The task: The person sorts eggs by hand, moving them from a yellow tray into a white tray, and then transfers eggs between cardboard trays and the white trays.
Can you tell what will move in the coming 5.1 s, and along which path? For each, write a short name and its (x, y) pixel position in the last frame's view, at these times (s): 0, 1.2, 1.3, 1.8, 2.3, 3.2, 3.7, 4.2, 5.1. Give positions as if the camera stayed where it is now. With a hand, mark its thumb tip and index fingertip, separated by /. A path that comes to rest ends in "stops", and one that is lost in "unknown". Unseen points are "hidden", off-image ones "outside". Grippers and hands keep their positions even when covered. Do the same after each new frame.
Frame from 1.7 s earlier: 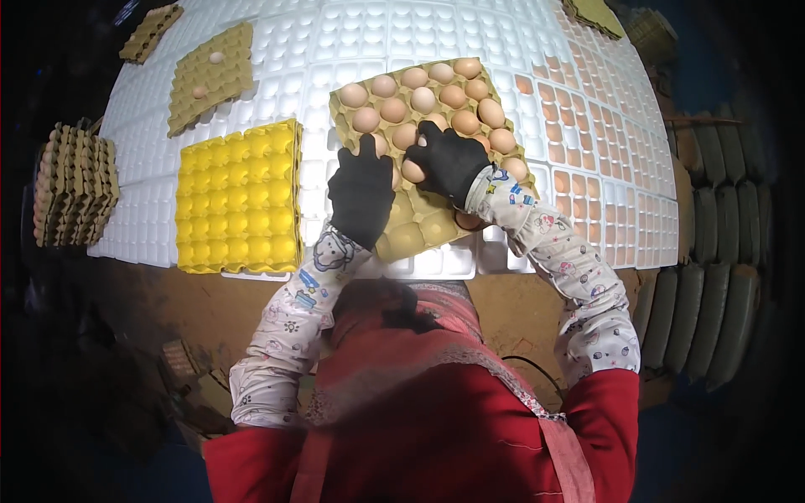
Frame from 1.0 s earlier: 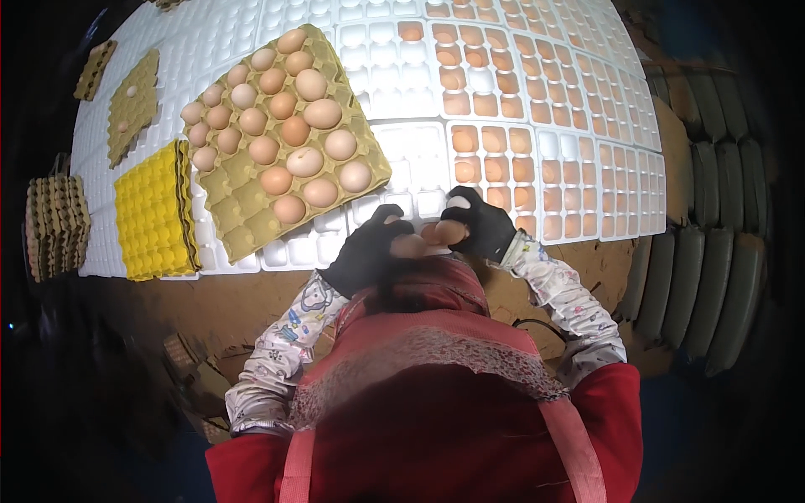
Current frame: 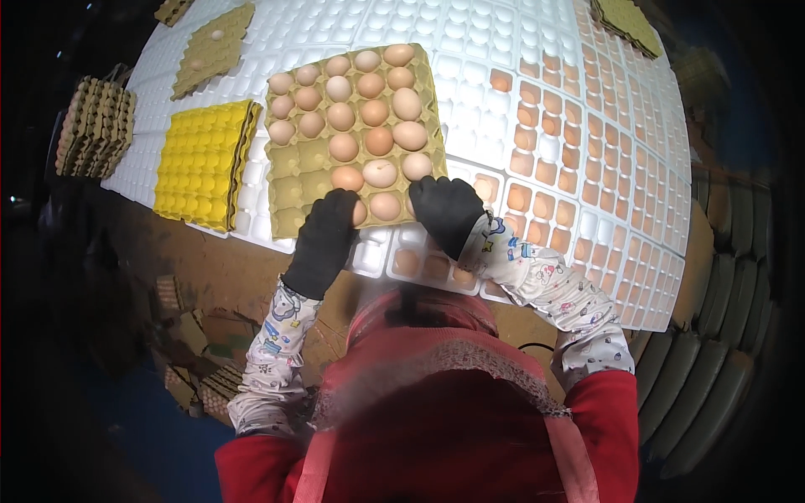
handful of brown eggs: (352, 199) (301, 158) (300, 153) (330, 139) (343, 108) (483, 123) (494, 117) (494, 117) hidden
handful of brown eggs: (414, 201) (458, 169) (419, 169) (415, 125) (438, 129) (568, 178) (583, 230) hidden hidden
left hand: (356, 228)/(357, 198) (302, 153)/(311, 130) (310, 144)/(315, 124) (341, 150)/(345, 127) (337, 97)/(383, 94) (500, 115)/(505, 109) (428, 41)/(437, 36) (290, 144)/(299, 121) (296, 123)/(295, 98)
right hand: (429, 211)/(421, 191) (442, 164)/(438, 150) (427, 177)/(431, 163) (426, 142)/(420, 115) (435, 142)/(438, 113) (572, 189)/(580, 173) (587, 228)/(593, 217) (488, 145)/(490, 118) (353, 137)/(350, 115)

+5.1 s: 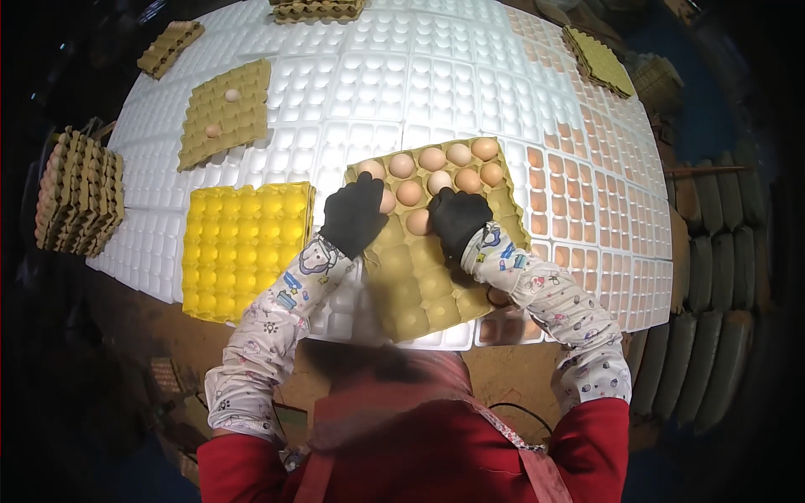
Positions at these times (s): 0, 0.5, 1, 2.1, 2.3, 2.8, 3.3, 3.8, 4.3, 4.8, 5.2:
handful of brown eggs: (380, 197) (361, 169) (380, 140) (487, 121) (499, 121) (499, 121) (499, 121) (499, 121) hidden hidden hidden
handful of brown eggs: (438, 211) (422, 211) (495, 181) (530, 131) (535, 127) (535, 127) (535, 127) (535, 127) hidden hidden hidden
handful of brown eggs: hidden hidden hidden hidden hidden (431, 196) (401, 191) (390, 165) (375, 138) (448, 116) (439, 113)
handful of brown eggs: hidden hidden hidden hidden hidden (486, 179) (475, 152) (438, 147) (466, 132) (478, 124) (473, 128)
left hand: (383, 217)/(378, 189) (372, 195)/(362, 166) (371, 119)/(394, 132) (477, 125)/(481, 118) (481, 117)/(484, 113) (434, 202)/(438, 185) (405, 218)/(400, 195) (399, 183)/(394, 153) (353, 111)/(390, 114) (443, 128)/(455, 113) (434, 118)/(437, 106)
right hand: (446, 231)/(444, 210) (430, 223)/(422, 202) (565, 228)/(534, 139) (526, 126)/(525, 117) (529, 124)/(528, 116) (492, 192)/(489, 168) (484, 158)/(483, 144) (429, 161)/(432, 145) (458, 121)/(449, 124) (486, 132)/(477, 120) (483, 111)/(483, 104)

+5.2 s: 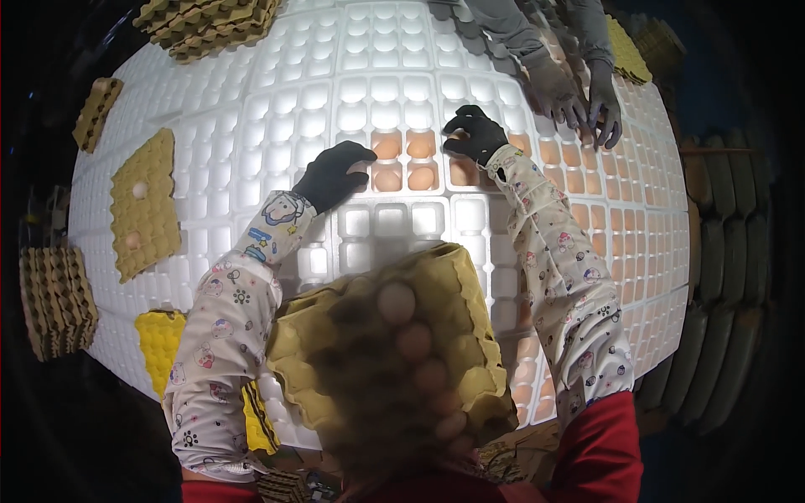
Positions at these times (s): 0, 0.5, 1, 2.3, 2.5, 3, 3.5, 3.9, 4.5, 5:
tan cardboard egg tray: (387, 352) (387, 352) (387, 352) (387, 352) (387, 352) (387, 352) (387, 352) (387, 352) (387, 352) (266, 369)
handful of brown eggs: hidden hidden hidden (360, 374) (377, 267) (445, 289) (489, 272) (474, 251) hidden hidden
handful of brown eggs: hidden hidden (409, 338) (432, 393) (468, 412) (549, 346) (534, 285) (503, 210) (471, 227) hidden
left hand: (369, 182)/(372, 159) (427, 388)/(414, 379) (452, 423)/(447, 412) (375, 366)/(361, 344) (392, 300)/(378, 274) (455, 269)/(466, 258) (479, 280)/(485, 260) (473, 254)/(472, 233) (301, 329)/(286, 306) (292, 457)/(266, 443)
right hand: (445, 143)/(446, 131) (415, 342)/(399, 333) (419, 335)/(401, 303) (442, 377)/(442, 362) (454, 400)/(453, 370) (542, 339)/(531, 306) (512, 288)/(517, 274) (490, 209)/(488, 192) (498, 345)/(494, 330) (428, 427)/(415, 409)

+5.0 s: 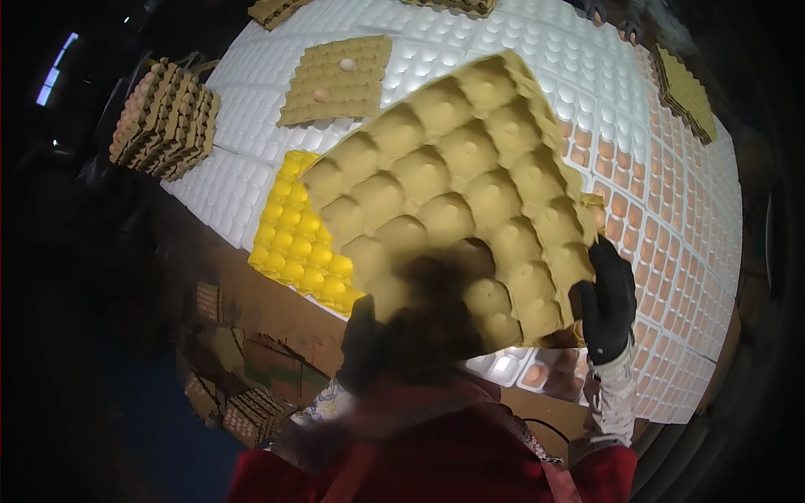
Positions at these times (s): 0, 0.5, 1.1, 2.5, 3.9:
tan cardboard egg tray: (453, 214) (329, 226) (419, 182) (671, 341) (671, 341)
olive-yellow egg tray: (592, 211) (592, 211) (592, 211) (502, 258) (372, 210)
brown egg: hidden hidden hidden (418, 307) (291, 220)
left hand: (400, 321)/(381, 297) (255, 266)/(260, 261) (222, 211)/(251, 184) (433, 241)/(434, 225) (285, 236)/(294, 214)
right hand: (584, 284)/(594, 248) (414, 220)/(441, 187) (485, 307)/(528, 271) (609, 256)/(586, 242) (335, 228)/(339, 217)

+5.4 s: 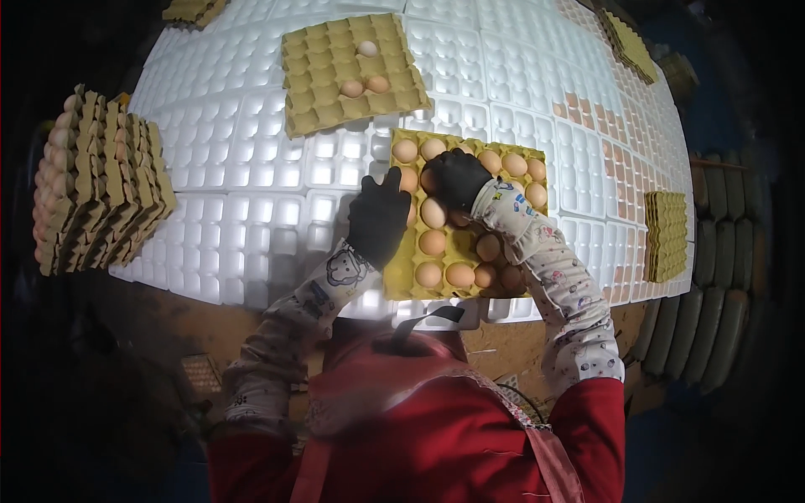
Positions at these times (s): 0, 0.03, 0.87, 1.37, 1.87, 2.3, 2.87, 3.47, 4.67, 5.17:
handful of brown eggs: (405, 195) (408, 195) (388, 239) (427, 241) (587, 271) (610, 251) (612, 208) hidden hidden hidden
handful of brown eggs: (434, 179) (436, 179) (503, 164) (476, 181) (604, 279) (609, 278) (619, 239) hidden hidden hidden
handful of brown eggs: hidden hidden hidden hidden hidden hidden hidden (466, 265) (496, 211) (519, 219)
handful of brown eggs: hidden hidden hidden hidden hidden hidden hidden (517, 271) (532, 212) (588, 288)
left hand: (399, 229)/(406, 195) (399, 228)/(407, 194) (372, 216)/(400, 217) (432, 242)/(439, 229) (592, 279)/(584, 275) (605, 259)/(612, 246) (607, 218)/(611, 210) (491, 284)/(497, 267) (517, 220)/(518, 203) (532, 237)/(534, 216)
right hand: (445, 194)/(444, 186) (443, 194)/(442, 186) (493, 173)/(492, 139) (481, 189)/(474, 167) (609, 273)/(597, 265) (606, 280)/(612, 267) (615, 232)/(615, 229) (513, 284)/(515, 266) (530, 229)/(532, 205) (590, 281)/(579, 269)

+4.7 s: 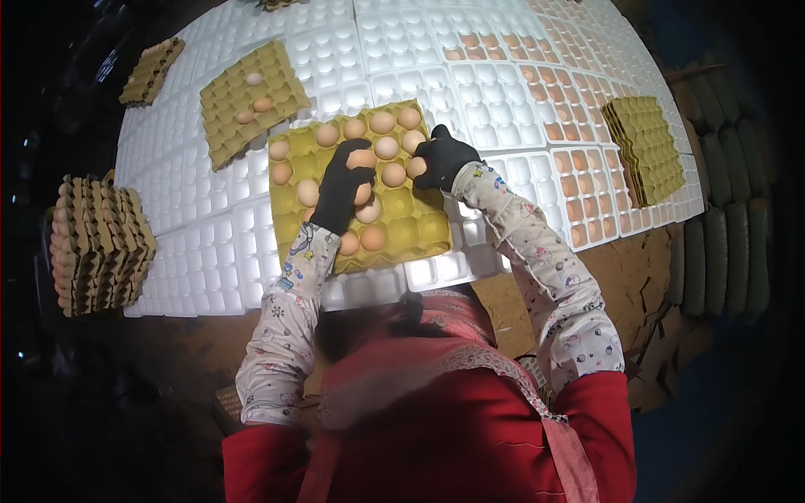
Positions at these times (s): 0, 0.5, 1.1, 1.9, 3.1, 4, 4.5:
handful of brown eggs: (361, 174) (386, 173) (508, 211) (503, 216) (503, 216) hidden hidden
handful of brown eggs: (420, 163) (530, 228) (543, 212) (536, 206) (536, 206) hidden hidden
handful of brown eggs: hidden hidden hidden (325, 247) (296, 159) (490, 180) (502, 232)
handful of brown eggs: hidden hidden hidden (373, 236) (364, 155) (533, 183) (548, 248)
left hand: (384, 175)/(383, 158) (404, 186)/(399, 164) (528, 208)/(529, 199) (345, 255)/(342, 242) (290, 186)/(286, 163) (500, 188)/(495, 170) (526, 272)/(535, 258)
right hand: (424, 181)/(424, 157) (525, 219)/(512, 210) (535, 207)/(541, 197) (373, 243)/(372, 241) (365, 183)/(363, 168) (526, 189)/(532, 177) (544, 246)/(550, 237)

